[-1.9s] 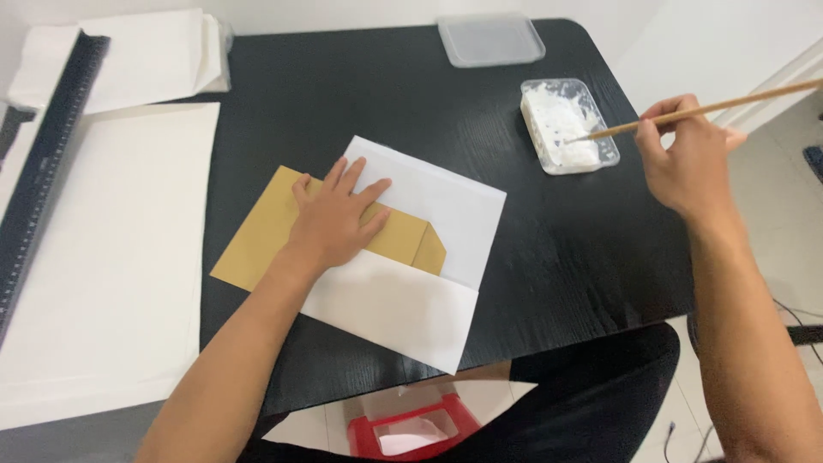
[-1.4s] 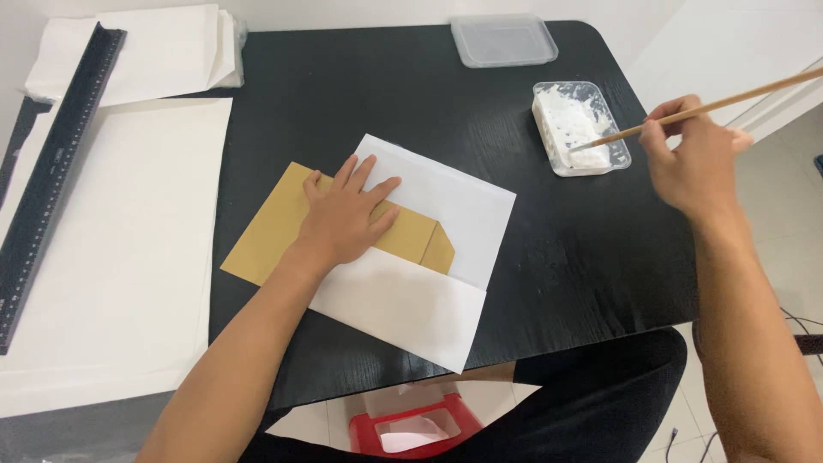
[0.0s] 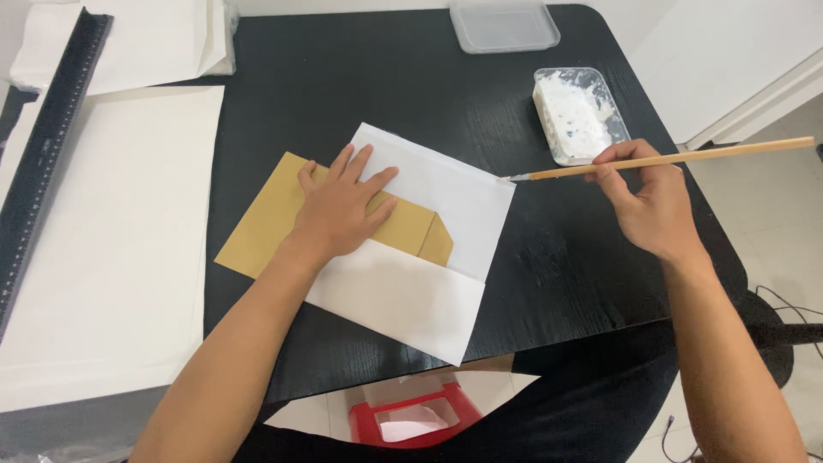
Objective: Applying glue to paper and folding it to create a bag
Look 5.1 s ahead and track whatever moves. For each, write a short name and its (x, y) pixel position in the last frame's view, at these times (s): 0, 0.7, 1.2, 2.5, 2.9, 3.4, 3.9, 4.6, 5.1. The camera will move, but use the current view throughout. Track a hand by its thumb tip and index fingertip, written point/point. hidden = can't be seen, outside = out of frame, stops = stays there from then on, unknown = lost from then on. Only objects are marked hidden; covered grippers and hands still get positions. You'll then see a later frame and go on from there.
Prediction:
wooden glue brush: (661, 159) (656, 149) (618, 147) (538, 128) (567, 144) (643, 166) (677, 159) (524, 142) (574, 138)
right hand: (599, 163)/(597, 167) (598, 152)/(593, 152) (559, 159)/(557, 153) (493, 136)/(489, 131) (522, 148)/(516, 146) (579, 173)/(575, 171) (619, 150)/(611, 154) (481, 144)/(477, 141) (530, 140)/(518, 146)

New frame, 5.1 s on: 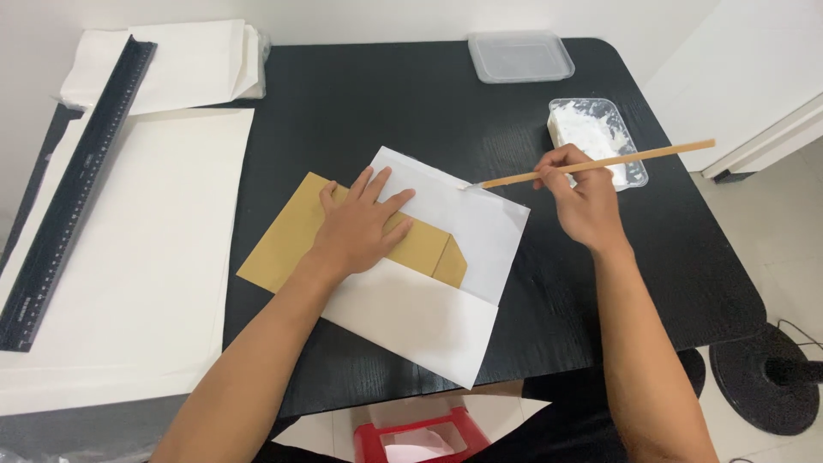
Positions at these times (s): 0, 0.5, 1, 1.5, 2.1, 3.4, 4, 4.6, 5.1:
wooden glue brush: (589, 166) (649, 186) (715, 208) (625, 194) (616, 200) stops
white paper sheet: (427, 274) (427, 274) (427, 274) (427, 274) (427, 274) (427, 274) (421, 270) (421, 257) (416, 258)
left hand: (409, 220)/(410, 198) (408, 222)/(409, 198) (407, 224)/(408, 205) (411, 220)/(399, 219) (357, 250)/(352, 248) (341, 333)/(345, 317) (341, 332)/(343, 316) (372, 328)/(361, 313) (405, 310)/(405, 274)
right hand: (545, 167)/(534, 172) (591, 185)/(582, 196) (688, 182)/(678, 181) (615, 194)/(613, 182) (691, 237)/(676, 202) (543, 249)/(544, 193) (466, 161)/(464, 172) (455, 169)/(451, 176) (436, 234)/(436, 230)

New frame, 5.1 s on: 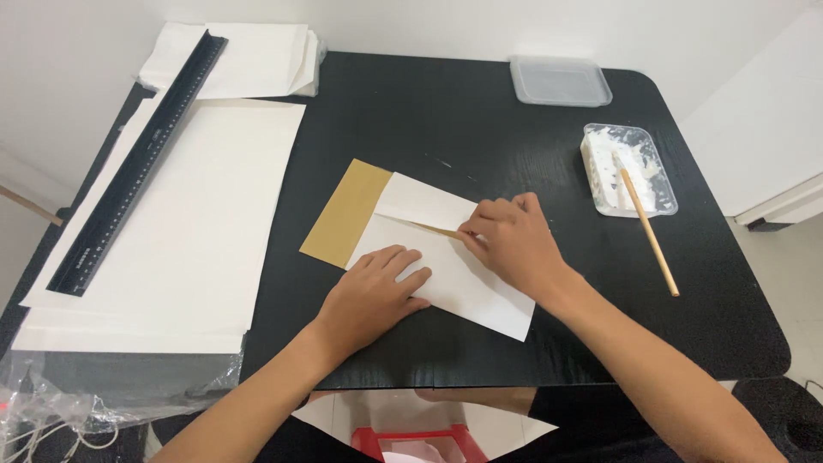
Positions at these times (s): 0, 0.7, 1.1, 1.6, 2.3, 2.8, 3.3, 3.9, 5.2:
brown envelope template: (405, 239) (405, 239) (405, 239) (405, 239) (405, 239) (405, 239) (435, 223) (438, 220) (437, 211)
left hand: (427, 302)/(432, 268) (432, 302)/(437, 267) (432, 301)/(436, 267) (433, 301)/(437, 266) (431, 299)/(436, 262) (402, 253)/(373, 212) (414, 253)/(393, 213) (405, 235)/(402, 208) (414, 252)/(417, 231)
right hand: (466, 233)/(466, 230) (465, 249)/(465, 247) (472, 223)/(473, 222) (464, 249)/(464, 248) (469, 255)/(465, 252) (464, 264)/(462, 254) (499, 323)/(504, 318) (447, 215)/(433, 194) (446, 200)/(434, 183)

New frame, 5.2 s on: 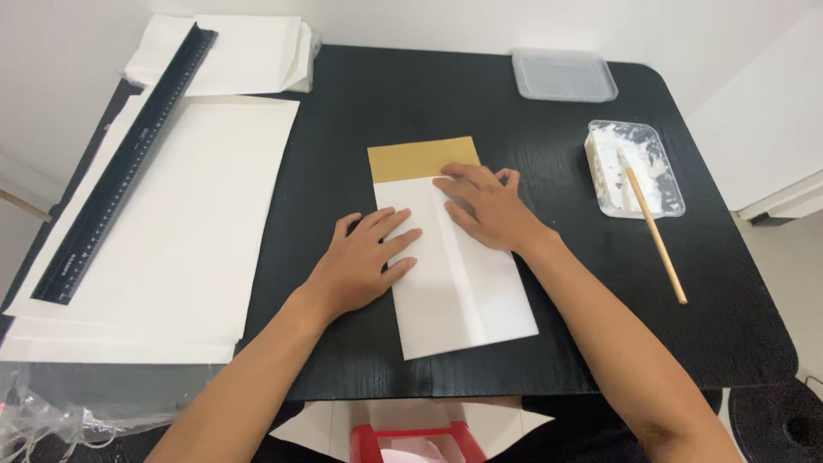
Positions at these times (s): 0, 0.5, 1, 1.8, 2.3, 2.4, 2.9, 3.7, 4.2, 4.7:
white paper sheet: (451, 260) (447, 250) (442, 240) (442, 248) (444, 247) (445, 246) (445, 245) (445, 249) stops
brown envelope template: (440, 225) (439, 217) (433, 209) (433, 216) (436, 216) (437, 215) (437, 213) (435, 217) stops
left hand: (415, 260)/(418, 237) (410, 248)/(414, 227) (410, 241)/(411, 219) (407, 246)/(408, 225) (443, 289)/(450, 268) (446, 296)/(451, 279) (462, 351)/(461, 331) (415, 250)/(418, 228) (415, 249)/(419, 232) (411, 243)/(417, 230)
right hand: (448, 204)/(436, 186) (446, 209)/(437, 185) (441, 318)/(441, 244) (421, 210)/(423, 174) stops

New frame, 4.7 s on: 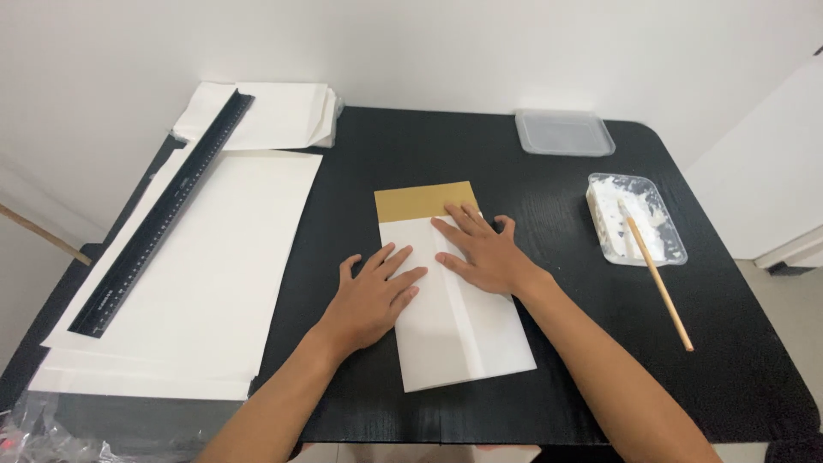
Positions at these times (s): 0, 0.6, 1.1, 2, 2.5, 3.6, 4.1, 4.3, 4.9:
white paper sheet: (451, 297) (452, 301) (451, 314) (443, 307) (442, 300) (443, 297) (442, 294) (445, 290) (450, 289)
brown envelope template: (442, 265) (442, 269) (439, 280) (429, 275) (425, 269) (424, 267) (424, 265) (427, 261) (432, 260)
left hand: (418, 286)/(424, 274) (414, 284)/(422, 274) (416, 288)/(420, 275) (412, 279)/(412, 255) (406, 275)/(406, 249) (425, 301)/(431, 275) (432, 310)/(435, 306) (426, 308)/(425, 308) (430, 321)/(434, 319)
right hand: (433, 253)/(434, 224) (433, 261)/(432, 228) (428, 268)/(426, 233) (418, 326)/(424, 278) (449, 451)/(449, 389) (423, 450)/(434, 376) (418, 437)/(434, 375) (422, 426)/(439, 373) (428, 422)/(438, 357)

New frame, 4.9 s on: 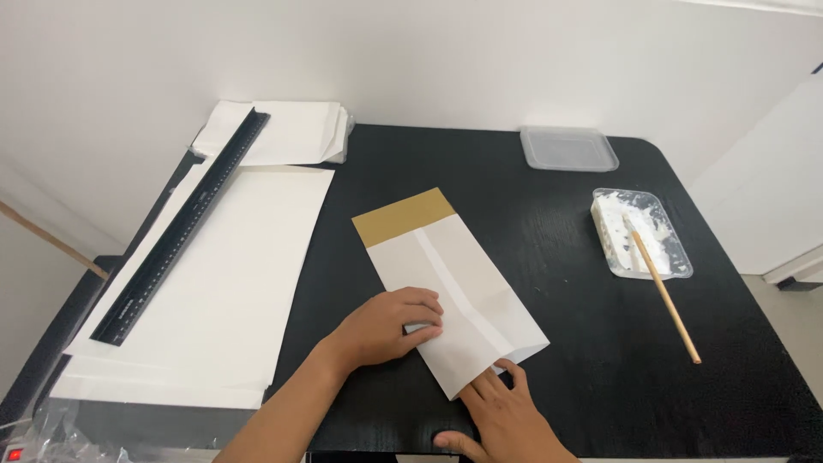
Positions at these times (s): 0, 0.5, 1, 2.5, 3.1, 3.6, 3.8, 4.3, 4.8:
white paper sheet: (455, 300) (454, 298) (449, 291) (447, 283) (450, 289) (448, 285) (449, 287) (449, 286) (445, 280)
left hand: (436, 331)/(439, 330) (427, 319)/(431, 317) (426, 324)/(429, 327) (424, 323)/(425, 320) (426, 328)/(427, 326) (425, 321)/(425, 321) (427, 326)/(427, 324) (430, 320)/(429, 317) (417, 305)/(420, 304)
right hand: (434, 432)/(444, 368) (437, 432)/(451, 380) (441, 402)/(441, 343) (439, 396)/(446, 338) (439, 403)/(455, 364) (440, 400)/(454, 357) (444, 400)/(464, 371) (445, 391)/(461, 357) (466, 385)/(469, 302)

